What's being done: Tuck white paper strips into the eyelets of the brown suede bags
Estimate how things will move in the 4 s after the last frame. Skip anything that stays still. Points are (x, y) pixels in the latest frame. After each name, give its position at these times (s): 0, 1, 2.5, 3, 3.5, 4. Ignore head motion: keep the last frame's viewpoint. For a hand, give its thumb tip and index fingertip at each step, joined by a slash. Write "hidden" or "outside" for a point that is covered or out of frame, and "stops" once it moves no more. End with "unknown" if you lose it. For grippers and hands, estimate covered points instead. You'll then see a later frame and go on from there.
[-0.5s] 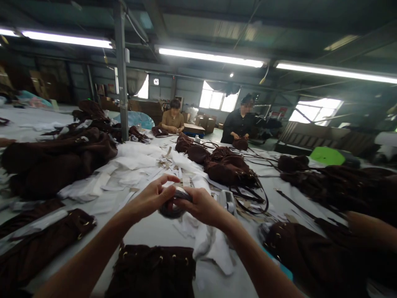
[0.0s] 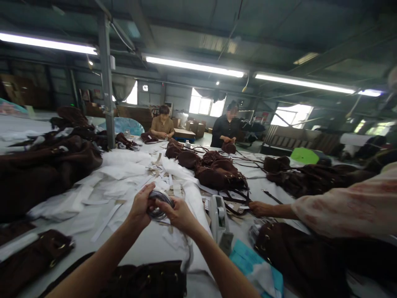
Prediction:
coiled strap wrapped in white paper: (158, 205) (163, 237) (168, 242) (171, 256) stops
left hand: (158, 182)/(154, 193) (164, 207)/(159, 214) (171, 230)/(167, 241) (171, 238)/(165, 252) (165, 245)/(164, 261) (168, 243)/(166, 253)
right hand: (159, 201)/(160, 209) (163, 233)/(169, 239) (191, 241)/(185, 232) (178, 242)/(175, 239) (171, 253)/(176, 255) (189, 219)/(183, 227)

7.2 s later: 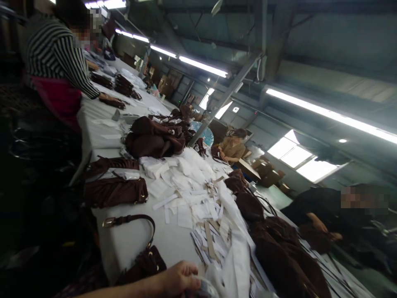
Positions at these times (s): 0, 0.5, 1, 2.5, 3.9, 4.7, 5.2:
coiled strap wrapped in white paper: (205, 289) (204, 289) outside outside outside outside outside
left hand: (205, 283)/(204, 285) (204, 290)/(202, 294) outside outside outside (201, 282)/(194, 289) (199, 285)/(192, 295)

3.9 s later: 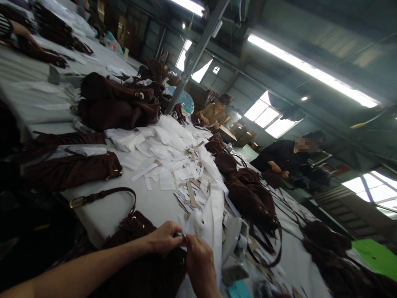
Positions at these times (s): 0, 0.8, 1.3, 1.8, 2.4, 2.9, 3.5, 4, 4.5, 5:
coiled strap wrapped in white paper: (181, 239) (187, 238) (182, 239) (181, 237) (185, 237) (185, 234) (185, 230) (183, 227) (180, 224) (176, 227)
left hand: (186, 238)/(182, 244) (184, 225)/(179, 231) (182, 228)/(178, 235) (183, 228)/(178, 234) (183, 228)/(180, 232) (184, 227)/(180, 231) (180, 217)/(175, 225) (179, 217)/(175, 222) (180, 216)/(177, 222) (182, 216)/(181, 220)
right hand: (192, 242)/(184, 241) (217, 253)/(222, 238) (243, 258)/(237, 263) (243, 282)/(235, 286) (203, 267)/(195, 271) (184, 233)/(177, 244) (179, 227)/(175, 231) (181, 224)/(181, 233) (181, 230)/(178, 232) (182, 223)/(179, 215)

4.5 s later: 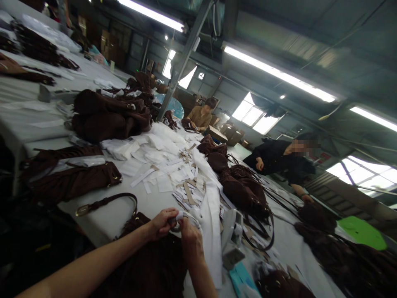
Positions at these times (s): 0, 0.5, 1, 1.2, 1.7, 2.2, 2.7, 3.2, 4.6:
coiled strap wrapped in white paper: (181, 221) (177, 224) (179, 227) (187, 232) (178, 234) (179, 235) (181, 239) (189, 226) (189, 226)
brown bag strap with gold buckle: (114, 198) (114, 198) (114, 198) (114, 198) (114, 198) (125, 194) (159, 197) hidden (170, 216)
left hand: (179, 211)/(178, 217) (181, 211)/(181, 215) (182, 217)/(184, 213) (181, 215)/(182, 210) (165, 193)/(161, 195) (153, 199)/(147, 200) (189, 182)/(189, 183) unknown
right hand: (182, 223)/(179, 226) (182, 218)/(179, 211) (185, 227)/(181, 218) (198, 226)/(192, 219) (178, 232)/(181, 221) (181, 232)/(182, 224) (182, 234)/(184, 225) outside (206, 193)/(205, 197)

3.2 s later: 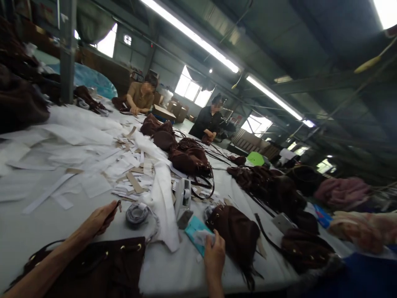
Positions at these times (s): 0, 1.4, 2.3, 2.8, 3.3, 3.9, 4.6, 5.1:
brown bag strap with gold buckle: hidden (103, 212) (94, 211) (100, 211) (105, 211) (106, 209) (110, 212) (113, 214)
white tissue paper strip: hidden (158, 167) (134, 199) (125, 206) (129, 204) (134, 203) (138, 199) (137, 198)
right hand: (212, 234)/(211, 232) (154, 172)/(154, 177) (129, 199)/(131, 205) (119, 210)/(121, 217) unknown

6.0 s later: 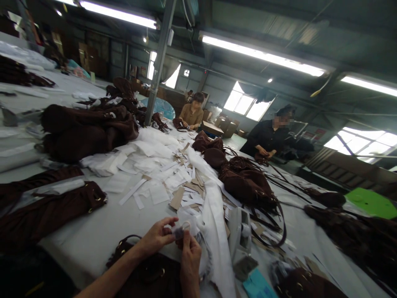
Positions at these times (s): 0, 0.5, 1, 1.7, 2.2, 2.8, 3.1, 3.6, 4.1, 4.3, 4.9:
brown bag strap with gold buckle: (174, 233) (175, 223) (164, 207) (157, 210) (160, 216) (163, 218) (164, 220) (161, 217) (164, 225) (164, 226) (160, 220)
white tissue paper strip: (185, 227) (185, 216) (174, 197) (164, 200) (169, 200) (174, 200) (173, 202) (172, 202) (175, 209) (175, 210) (170, 206)
left hand: (175, 236)/(179, 221) (177, 225)/(179, 214) (167, 212)/(166, 222) (157, 213)/(158, 220) (160, 218)/(162, 225) (161, 222)/(164, 228) (161, 224)/(167, 224) (159, 219)/(162, 220) (160, 228)/(167, 225) (159, 230)/(167, 228) (157, 220)/(161, 222)
right hand: (187, 229)/(178, 238) (180, 219)/(178, 217) (168, 206)/(164, 214) (164, 212)/(171, 205) (169, 211)/(168, 211) (169, 213)/(172, 211) (172, 214)/(170, 215) (173, 218)/(175, 215) (173, 220)/(170, 221) (170, 224)/(166, 224) (168, 220)/(167, 219)

